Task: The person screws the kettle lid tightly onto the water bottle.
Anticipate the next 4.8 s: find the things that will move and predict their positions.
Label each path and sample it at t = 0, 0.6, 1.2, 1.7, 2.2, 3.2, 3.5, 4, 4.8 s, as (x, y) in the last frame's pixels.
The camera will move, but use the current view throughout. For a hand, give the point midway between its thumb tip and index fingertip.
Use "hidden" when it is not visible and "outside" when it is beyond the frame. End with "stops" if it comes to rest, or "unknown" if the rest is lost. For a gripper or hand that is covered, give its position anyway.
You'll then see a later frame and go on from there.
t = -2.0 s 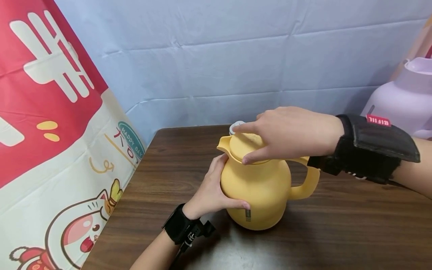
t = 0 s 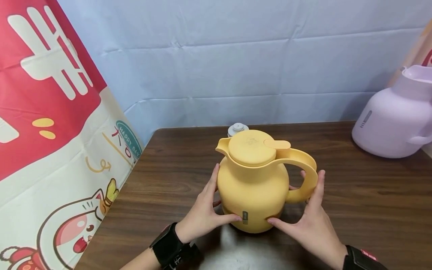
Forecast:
yellow thermos kettle: (254, 191) (259, 172) (269, 155) (278, 138) (281, 129) (277, 115) stops
yellow kettle lid: (252, 146) (259, 130) (271, 113) (281, 100) (283, 91) (279, 79) stops
left hand: (233, 190) (241, 174) (254, 155) (265, 140) (268, 131) (269, 122) (268, 121) (268, 120) (272, 121)
right hand: (299, 197) (303, 179) (308, 159) (306, 146) (301, 137) (290, 122) stops

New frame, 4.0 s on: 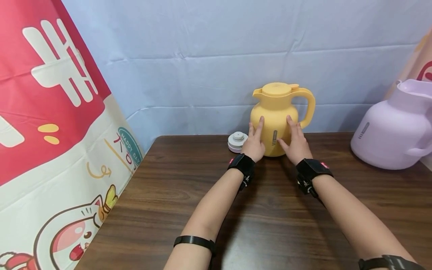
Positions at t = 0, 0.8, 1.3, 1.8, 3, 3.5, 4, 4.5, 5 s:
purple thermos kettle: (391, 130) (391, 130) (391, 130) (391, 130) hidden hidden (366, 147) (343, 157) (320, 165)
left hand: (267, 129) (270, 130) (277, 136) (300, 144) (312, 177) (307, 182) (304, 182) (302, 180) (295, 174)
right hand: (288, 128) (289, 130) (311, 129) (374, 111) unknown

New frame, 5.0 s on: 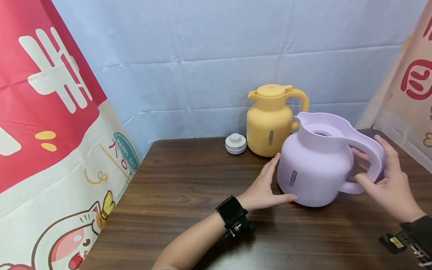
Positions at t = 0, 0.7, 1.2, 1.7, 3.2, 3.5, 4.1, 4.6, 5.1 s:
purple thermos kettle: (315, 164) (301, 172) (284, 180) (270, 184) (264, 188) stops
left hand: (291, 173) (277, 163) (266, 168) (256, 171) (226, 138) (229, 131) (240, 137) (237, 140) (236, 144)
right hand: (371, 159) (355, 164) (336, 166) (318, 164) (310, 158) stops

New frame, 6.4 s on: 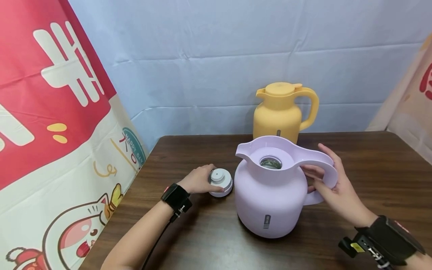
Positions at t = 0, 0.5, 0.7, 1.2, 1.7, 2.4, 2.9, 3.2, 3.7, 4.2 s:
purple and white kettle lid: (220, 182) (219, 193) (219, 195) (220, 200) (216, 195) (211, 178) (210, 165) (208, 151) (214, 127) (222, 117)
left hand: (226, 181) (225, 191) (226, 194) (226, 202) (223, 195) (218, 176) (215, 163) (207, 147) (200, 117) (205, 104)

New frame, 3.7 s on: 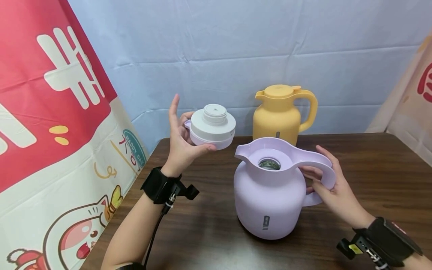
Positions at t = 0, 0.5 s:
purple and white kettle lid: (213, 128) (221, 119)
left hand: (199, 119) (204, 106)

